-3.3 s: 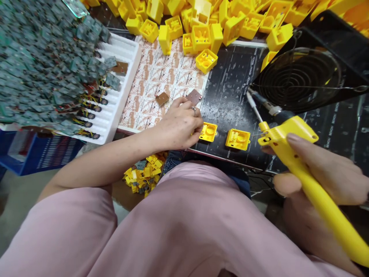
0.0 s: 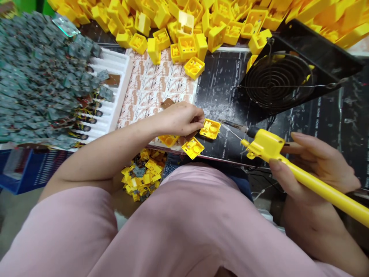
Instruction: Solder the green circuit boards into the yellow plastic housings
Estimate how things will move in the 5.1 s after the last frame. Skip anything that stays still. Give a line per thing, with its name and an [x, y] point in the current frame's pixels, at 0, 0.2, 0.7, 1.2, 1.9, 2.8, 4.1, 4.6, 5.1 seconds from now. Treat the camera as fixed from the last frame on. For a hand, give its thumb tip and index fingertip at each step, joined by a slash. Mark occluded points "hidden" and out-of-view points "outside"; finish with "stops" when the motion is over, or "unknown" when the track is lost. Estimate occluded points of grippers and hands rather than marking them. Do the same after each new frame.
yellow soldering gun: hidden [271, 152] [259, 156] [247, 154] [266, 148] [259, 150] [270, 142] [271, 118] [219, 86]
yellow plastic housing: [194, 68] [194, 68] [194, 68] [194, 68] [194, 68] [194, 68] [196, 66] [207, 105] [208, 103]
left hand: [198, 125]/[196, 128] [199, 126]/[197, 128] [198, 127]/[197, 129] [199, 127]/[197, 128] [199, 126]/[196, 129] [201, 123]/[200, 124] [199, 75]/[191, 67] [182, 91]/[181, 90] unknown

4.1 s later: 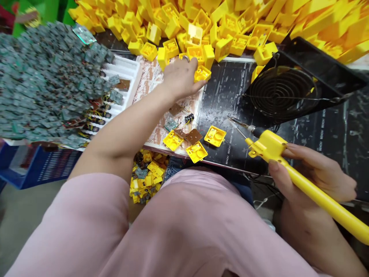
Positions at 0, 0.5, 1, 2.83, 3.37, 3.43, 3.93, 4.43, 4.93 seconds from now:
yellow soldering gun: [274, 152] [276, 129] [224, 95] [279, 143] [254, 144] [249, 142] [252, 142] [242, 141] [263, 139]
yellow plastic housing: [202, 75] [211, 112] [213, 110] [211, 124] stops
left hand: [205, 83]/[197, 75] [188, 98]/[187, 96] unknown
right hand: [265, 159]/[282, 144] [249, 157]/[257, 131] [208, 120]/[209, 104] [294, 160]/[299, 124] [248, 150]/[263, 139] [245, 151]/[255, 145] [247, 149]/[256, 152] [238, 150]/[248, 152] [256, 147]/[268, 141]

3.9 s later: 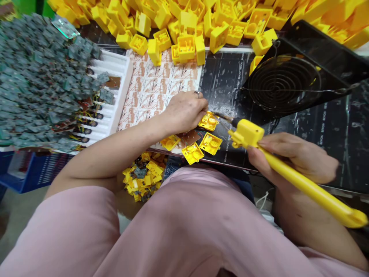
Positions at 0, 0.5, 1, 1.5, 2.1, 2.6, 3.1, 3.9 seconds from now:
yellow soldering gun: [252, 138] [242, 137] [264, 135] [260, 136] [269, 135] [266, 134] [252, 143] [262, 139]
green circuit boards with wires: hidden hidden hidden [183, 128] [171, 124] [171, 122] hidden hidden
left hand: [203, 111]/[201, 112] [203, 110]/[201, 112] [203, 110]/[201, 112] [200, 109]/[201, 112] [200, 107]/[202, 104] [198, 104]/[201, 103] [198, 117]/[196, 121] [197, 119]/[194, 121]
right hand: [247, 146]/[257, 149] [238, 147]/[249, 149] [256, 143]/[269, 137] [253, 144]/[276, 123] [264, 139]/[286, 125] [262, 139]/[285, 120] [246, 155]/[259, 148] [264, 156]/[263, 144]

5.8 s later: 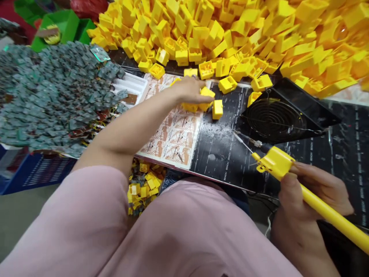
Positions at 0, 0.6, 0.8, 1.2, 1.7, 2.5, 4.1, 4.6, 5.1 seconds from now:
yellow soldering gun: [280, 167] [239, 104] [238, 112] [243, 147] [248, 153] [239, 154] [208, 142] [229, 151] [272, 176]
yellow plastic housing: [217, 109] [222, 114] [222, 119] [226, 161] [229, 158] [224, 161] [204, 155] [218, 163] [226, 161]
yellow plastic housing: [206, 99] [214, 138] [206, 150] [202, 157] [201, 167] [205, 160] [195, 151] [209, 156] [210, 156]
yellow plastic housing: hidden hidden hidden [203, 141] [196, 139] [197, 139] hidden [193, 154] [193, 154]
left hand: [209, 101]/[203, 89] [213, 143]/[217, 129] [206, 156]/[212, 142] [209, 156]/[210, 132] [197, 175]/[205, 165] [199, 154]/[205, 139] [159, 146]/[162, 149] [178, 155]/[176, 147] [182, 155]/[183, 157]
right hand: [275, 169]/[300, 163] [218, 124]/[222, 115] [221, 133]/[218, 123] [221, 174]/[227, 155] [228, 174]/[227, 159] [219, 176]/[220, 160] [194, 163]/[193, 149] [211, 164]/[210, 161] [329, 218]/[288, 166]

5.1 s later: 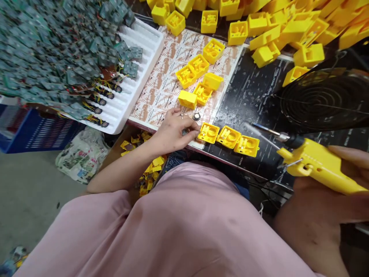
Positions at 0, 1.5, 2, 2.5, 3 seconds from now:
yellow soldering gun: [317, 164] hidden [266, 157] [254, 157] [247, 156]
left hand: [197, 132]/[197, 135] [199, 133]/[195, 132] [199, 126]/[202, 126] [200, 123]/[198, 125] [201, 123]/[199, 125]

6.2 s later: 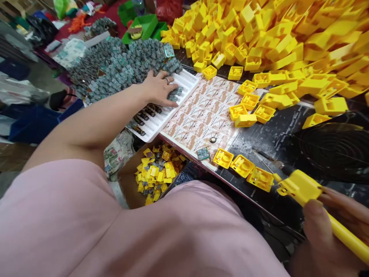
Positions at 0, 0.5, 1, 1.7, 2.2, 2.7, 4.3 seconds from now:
yellow soldering gun: hidden [298, 196] [292, 194] hidden hidden [291, 183] [286, 182]
bunch of green circuit boards: [175, 94] [174, 96] [171, 88] [170, 82] [186, 82] [192, 105] [192, 105]
left hand: [178, 105]/[176, 85] [171, 111]/[181, 91] [175, 105]/[174, 87] [171, 83]/[172, 75] [193, 80]/[188, 65] [181, 81]/[185, 67] [175, 90]/[182, 81]

